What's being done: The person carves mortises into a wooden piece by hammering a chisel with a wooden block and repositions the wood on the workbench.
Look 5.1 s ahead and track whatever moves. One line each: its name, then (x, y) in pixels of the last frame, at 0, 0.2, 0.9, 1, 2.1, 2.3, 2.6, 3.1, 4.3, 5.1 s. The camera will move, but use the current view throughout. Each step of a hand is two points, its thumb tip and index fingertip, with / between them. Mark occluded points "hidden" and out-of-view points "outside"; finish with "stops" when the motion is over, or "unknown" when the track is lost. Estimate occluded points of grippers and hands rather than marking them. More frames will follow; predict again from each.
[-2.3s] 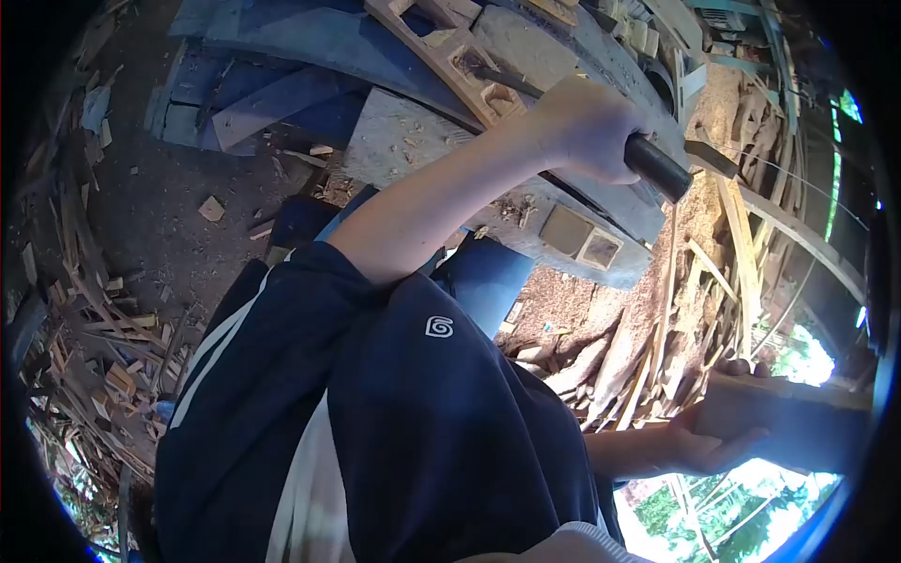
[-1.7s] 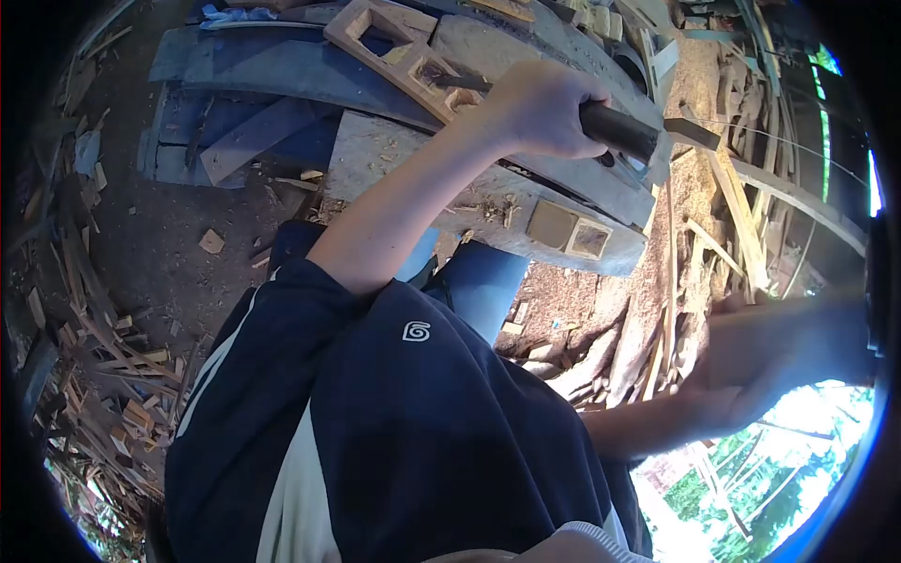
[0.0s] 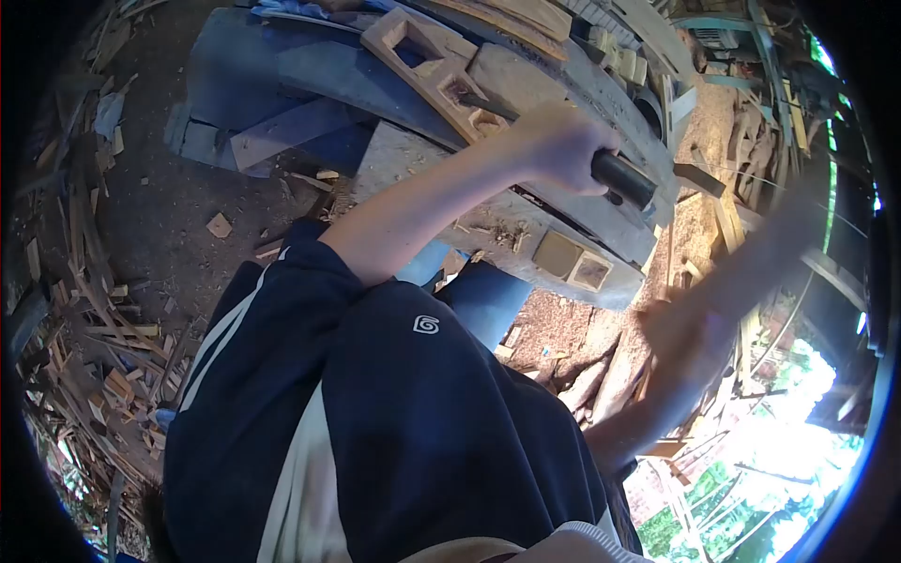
dark-handled chisel: (607, 169) (609, 171) (604, 167) (600, 164) (595, 160) (597, 157) (596, 152) (595, 148) (591, 136) (573, 185)
plain wooden mallet block: (739, 274) (674, 250) (668, 276) (654, 225) (767, 305) (658, 217) (787, 354) (693, 271) (737, 280) (691, 234)
wooden piece with four square mortises: (442, 82) (442, 82) (442, 82) (442, 82) (442, 82) (442, 82) (442, 82) (442, 82) (442, 82) (467, 133)
left hand: (598, 182)/(597, 160) (596, 180)/(601, 161) (592, 173)/(588, 155) (588, 174)/(587, 155) (586, 167)/(583, 148) (588, 165)/(583, 143) (583, 162)/(581, 139) (581, 158)/(580, 135) (585, 155)/(582, 127) (484, 61)/(458, 77)
right hand: (703, 310)/(699, 282) (676, 294)/(689, 284) (646, 266)/(673, 268) (633, 271)/(655, 261) (713, 315)/(708, 292) (651, 280)/(668, 264) (736, 338)/(737, 300) (680, 269)/(707, 259) (727, 314)/(717, 260) (685, 255)/(685, 221)

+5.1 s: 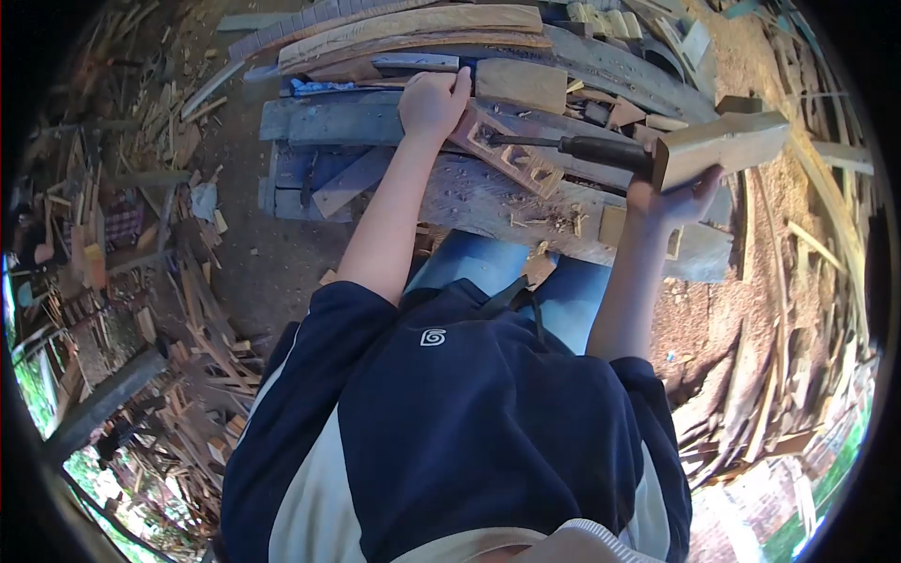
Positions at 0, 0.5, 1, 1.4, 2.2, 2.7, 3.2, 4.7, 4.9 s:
dark-handled chisel: (588, 148) (593, 166) (602, 231) (634, 266) (642, 278) stops
plain wooden mallet block: (721, 149) (727, 182) (728, 288) (730, 314) (727, 303) stops
wooden piece with four square mortises: (486, 138) (489, 138) (499, 122) (492, 136) (483, 141) (523, 151) stops
left hand: (468, 76)/(461, 96) (484, 74)/(467, 86) (484, 65)/(468, 80) (467, 94)/(458, 96) (445, 147)/(437, 126) (504, 160)/(509, 130) (506, 174)/(510, 143) stops
right hand: (721, 172)/(712, 140) (723, 207)/(703, 165) (710, 313)/(706, 269) (715, 342)/(712, 297) (725, 332)/(714, 293) (725, 329)/(709, 294) (725, 325)/(709, 291) stops

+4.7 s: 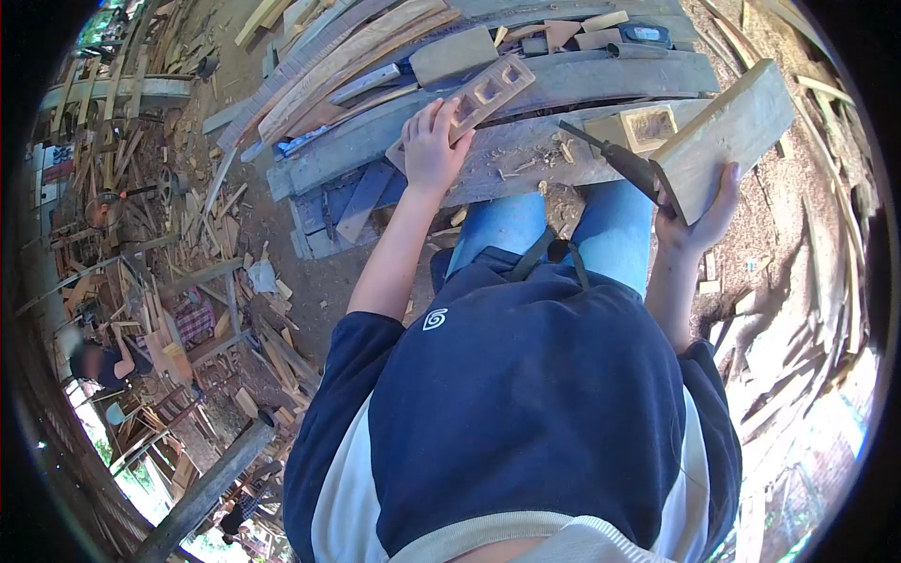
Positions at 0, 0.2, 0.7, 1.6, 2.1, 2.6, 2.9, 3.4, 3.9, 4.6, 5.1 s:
dark-handled chisel: (619, 158) (619, 159) (608, 156) (613, 164) (616, 160) (614, 160) (593, 136) (532, 146) (548, 127) (565, 67) (544, 30)
plain wooden mallet block: (725, 139) (724, 140) (711, 129) (717, 141) (724, 141) (723, 138) (740, 103) (608, 49) (644, 45) outside outside
wooden piece with four square mortises: (466, 108) (466, 109) (466, 107) (507, 125) (436, 147) (473, 129) (476, 98) (462, 106) stops
left hand: (471, 135)/(459, 111) (470, 134)/(461, 108) (469, 135)/(460, 113) (528, 159)/(472, 147) (457, 140)/(401, 145) (433, 139)/(419, 92) (458, 127)/(419, 97) (634, 182)/(629, 131) (604, 257)/(609, 239) (576, 77)/(559, 66) (563, 48)/(538, 29)
right hand: (740, 165)/(701, 147) (739, 165)/(697, 149) (728, 157)/(687, 140) (726, 172)/(686, 157) (737, 168)/(696, 152) (738, 168)/(696, 147) (761, 142)/(710, 95) (648, 88)/(641, 80) (655, 60)/(636, 61) outside outside

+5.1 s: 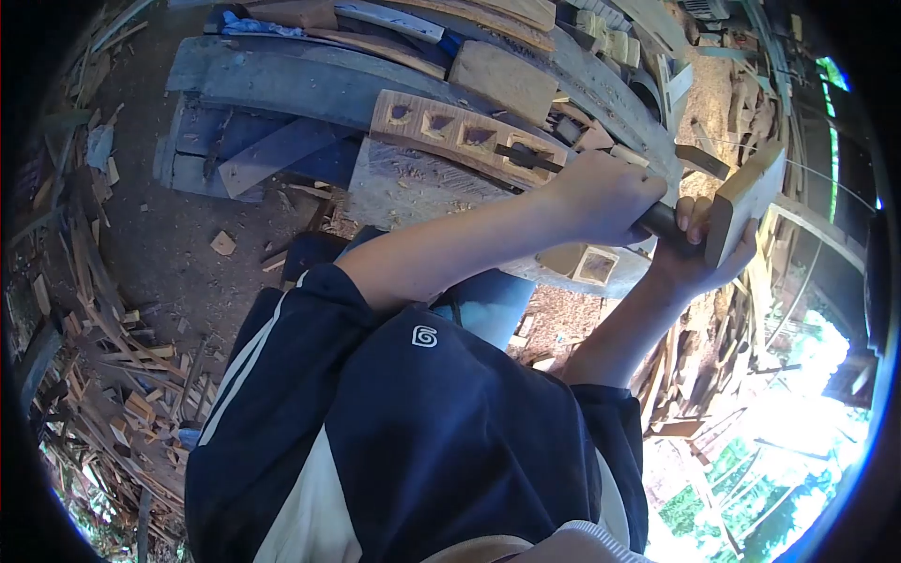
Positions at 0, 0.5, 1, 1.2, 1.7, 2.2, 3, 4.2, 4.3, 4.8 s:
dark-handled chisel: (655, 218) (660, 211) (660, 209) (658, 207) (650, 204) (648, 204) (648, 212) (662, 188) stops
plain wooden mallet block: (748, 200) (748, 187) (749, 183) (748, 182) (807, 288) (808, 421) (779, 359) (795, 387) (793, 384) (786, 372)
left hand: (639, 225)/(642, 196) (635, 222)/(640, 198) (637, 220)/(640, 194) (638, 219)/(640, 193) (638, 211)/(640, 192) (640, 213)/(639, 194) (633, 218)/(632, 201) (651, 198)/(644, 176) stops
right hand: (760, 226)/(724, 210) (763, 211)/(730, 210) (764, 206)/(731, 204) (764, 202)/(730, 200) (795, 307)/(795, 260) (775, 432)/(799, 397) (751, 393)/(749, 365) (772, 414)/(776, 382) (771, 412)/(775, 380) (767, 400)/(768, 366)

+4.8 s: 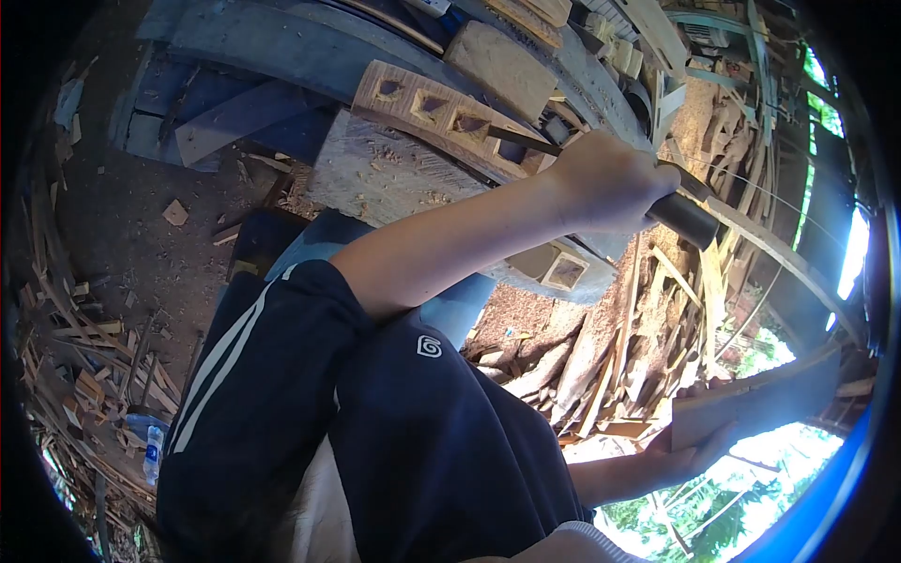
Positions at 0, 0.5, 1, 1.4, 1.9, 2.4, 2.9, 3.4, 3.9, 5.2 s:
dark-handled chisel: (664, 208) (662, 213) (651, 197) (661, 214) (659, 216) (658, 218) (659, 211) (657, 204) (652, 214) (643, 199)
plain wooden mallet block: (756, 400) (753, 399) (752, 394) (751, 398) (747, 396) (746, 395) (779, 419) (788, 390) (787, 453) (704, 280)
right hand: (736, 425)/(737, 392) (732, 431)/(735, 395) (731, 426)/(731, 390) (731, 430)/(732, 394) (727, 430)/(732, 395) (724, 425)/(725, 389) (724, 459)/(740, 417) (746, 415)/(747, 370) (753, 448)/(762, 398) (686, 340)/(706, 310)

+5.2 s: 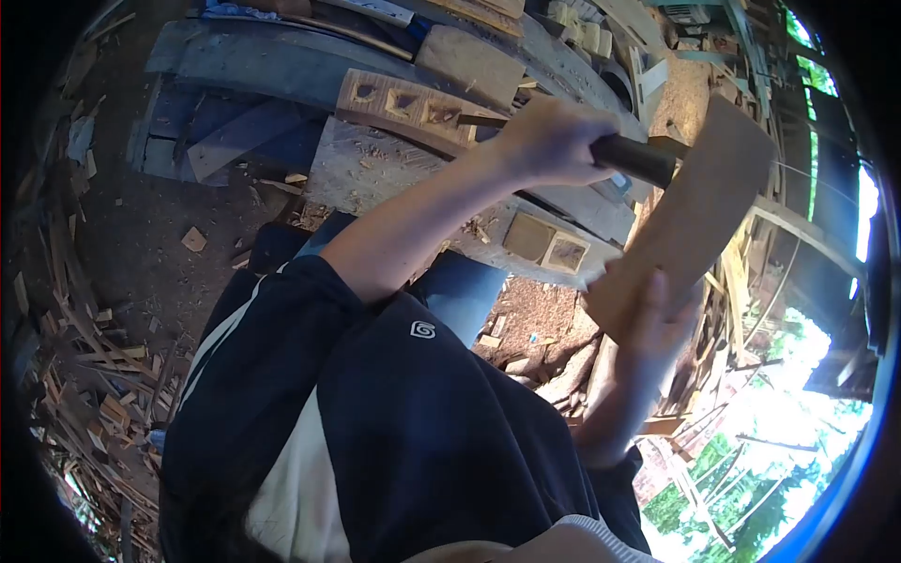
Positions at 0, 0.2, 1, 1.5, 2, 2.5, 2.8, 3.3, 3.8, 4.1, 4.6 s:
dark-handled chisel: (611, 151) (602, 128) (607, 142) (611, 152) (608, 153) (610, 153) (610, 160) (599, 153) (628, 170) (641, 194) (638, 167)
plain wooden mallet block: (690, 218) (811, 357) (831, 379) (694, 209) (722, 213) (801, 298) (696, 208) (553, 304) (518, 297) (512, 296) (513, 288)
left hand: (608, 163)/(606, 142) (605, 146)/(603, 123) (606, 157)/(601, 135) (606, 162)/(602, 141) (607, 164)/(603, 144) (607, 164)/(604, 145) (606, 169)/(601, 149) (609, 174)/(611, 154) (650, 197)/(645, 176) (663, 220)/(658, 200) (655, 202)/(648, 178)
right hand: (679, 281)/(702, 254) (764, 333)/(760, 305) (712, 297)/(742, 262) (685, 270)/(702, 250) (709, 285)/(724, 245) (747, 310)/(747, 283) (672, 265)/(687, 240) (549, 329)/(543, 310) (532, 320)/(484, 301) (528, 316)/(483, 310) (515, 316)/(493, 309)

